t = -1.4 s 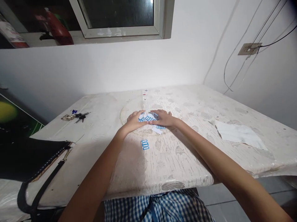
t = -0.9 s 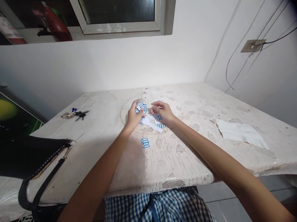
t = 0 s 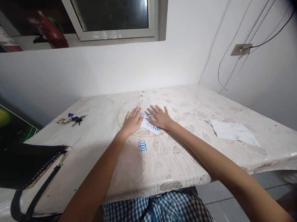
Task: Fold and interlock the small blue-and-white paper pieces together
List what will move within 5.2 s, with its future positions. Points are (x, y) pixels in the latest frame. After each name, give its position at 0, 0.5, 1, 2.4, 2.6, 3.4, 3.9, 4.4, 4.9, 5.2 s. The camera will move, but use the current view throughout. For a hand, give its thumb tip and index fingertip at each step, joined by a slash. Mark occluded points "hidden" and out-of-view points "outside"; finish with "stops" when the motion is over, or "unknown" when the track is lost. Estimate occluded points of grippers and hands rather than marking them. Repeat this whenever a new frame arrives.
pile of blue-and-white paper pieces: (148, 123) (146, 123) (145, 122) (145, 121) (145, 121) (145, 121) (142, 120) (144, 119) (148, 121) (148, 122)
left hand: (144, 117)/(144, 110) (139, 111)/(136, 99) (130, 111)/(129, 101) (140, 115)/(139, 107) (133, 111)/(131, 104) (138, 118)/(140, 111) (140, 125)/(141, 119) (136, 117)/(137, 109) (144, 120)/(145, 116) (144, 120)/(146, 117)
right hand: (148, 117)/(147, 111) (149, 111)/(147, 102) (143, 151)/(135, 151) (153, 114)/(146, 110) (157, 109)/(154, 103) (152, 113)/(146, 111) (145, 123)/(143, 116) (154, 111)/(150, 106) (154, 120)/(151, 112) (150, 121)/(147, 117)

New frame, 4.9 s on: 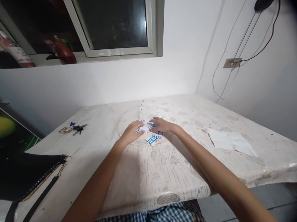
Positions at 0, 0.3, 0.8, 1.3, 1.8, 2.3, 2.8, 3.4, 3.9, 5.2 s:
left hand: (143, 130)/(145, 125) (144, 130)/(146, 126) (135, 122)/(133, 115) (142, 134)/(142, 125) (141, 130)/(142, 121) (138, 122)/(138, 119) (138, 123)/(138, 119) (140, 129)/(141, 122) (138, 130)/(137, 124) (124, 117)/(125, 107)
right hand: (153, 129)/(151, 122) (149, 131)/(146, 126) (155, 118)/(152, 114) (144, 133)/(143, 127) (150, 126)/(145, 120) (150, 125)/(149, 119) (147, 131)/(142, 116) (152, 130)/(153, 120) (154, 124)/(150, 114) (159, 118)/(156, 111)

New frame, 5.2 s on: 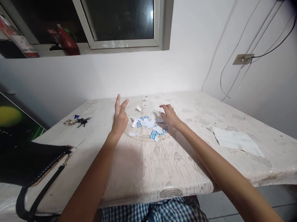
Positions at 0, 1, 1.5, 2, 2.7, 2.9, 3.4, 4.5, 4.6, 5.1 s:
pile of blue-and-white paper pieces: (148, 126) (148, 125) (149, 128) (149, 128) (149, 128) (149, 128) (149, 128) (144, 124) (144, 124) (149, 133)
left hand: (127, 111)/(129, 100) (143, 118)/(141, 109) (128, 108)/(129, 102) (135, 109)/(135, 106) (141, 105)/(141, 106) (143, 104)/(143, 106) (139, 125)/(141, 124) (136, 128)/(137, 117) (135, 127)/(136, 117) (145, 124)/(144, 117)
right hand: (162, 113)/(159, 107) (153, 118)/(151, 112) (167, 102)/(161, 102) (183, 93)/(176, 90) (180, 112)/(175, 111) (180, 116)/(176, 116) (177, 121)/(173, 119) (146, 132)/(144, 130) (146, 132)/(144, 130) (147, 124)/(143, 126)

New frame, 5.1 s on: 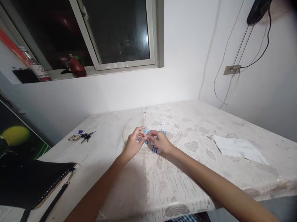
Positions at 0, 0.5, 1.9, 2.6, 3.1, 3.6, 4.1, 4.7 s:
left hand: (147, 137)/(146, 129) (149, 137)/(145, 125) (145, 140)/(145, 131) (144, 142)/(148, 138) (145, 140)/(148, 139) (141, 138)/(147, 132) (141, 136)/(145, 135) (143, 137)/(147, 136)
right hand: (149, 136)/(146, 138) (151, 133)/(151, 134) (149, 138)/(145, 132) (152, 141)/(146, 141) (151, 139)/(146, 139) (148, 139)/(148, 134) (146, 138)/(147, 141) (147, 137)/(148, 140)

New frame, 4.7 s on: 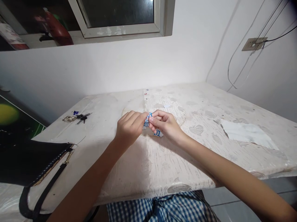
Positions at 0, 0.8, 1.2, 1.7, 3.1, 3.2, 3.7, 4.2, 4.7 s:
left hand: (144, 118)/(148, 117) (146, 122)/(152, 120) (145, 122)/(150, 120) (145, 122)/(150, 121) (142, 122)/(148, 121) (143, 122)/(148, 121) (140, 121)/(147, 118) (151, 122)/(149, 126) (153, 121)/(152, 124)
right hand: (150, 118)/(151, 121) (149, 120)/(152, 124) (148, 120)/(153, 125) (147, 121)/(153, 126) (149, 120)/(154, 125) (148, 120)/(154, 126) (149, 121)/(152, 125) (149, 119)/(154, 126) (151, 120)/(154, 127)

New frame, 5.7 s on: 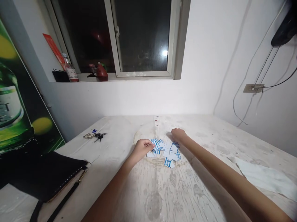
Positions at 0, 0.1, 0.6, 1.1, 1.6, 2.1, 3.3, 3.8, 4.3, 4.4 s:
pile of blue-and-white paper pieces: (165, 151) (165, 151) (165, 151) (165, 151) (167, 150) (168, 150) (175, 153) (169, 151) (174, 150) (175, 150)
blue-and-white paper piece: (170, 134) (170, 133) (176, 127) (176, 148) hidden hidden hidden hidden hidden hidden
left hand: (157, 144)/(155, 149) (157, 144)/(155, 148) (156, 142)/(155, 141) (149, 143)/(147, 135) (163, 159)/(160, 141) (164, 150)/(163, 144) (175, 151)/(171, 147) (163, 142)/(161, 140) (165, 145)/(162, 141) (166, 146)/(163, 141)
right hand: (175, 135)/(174, 134) (177, 134)/(175, 134) (182, 131)/(176, 127) (184, 148)/(175, 146) (168, 165)/(166, 143) (170, 149)/(165, 147) (171, 144)/(167, 140) (171, 147)/(167, 144) (172, 142)/(172, 142) (171, 144)/(173, 144)

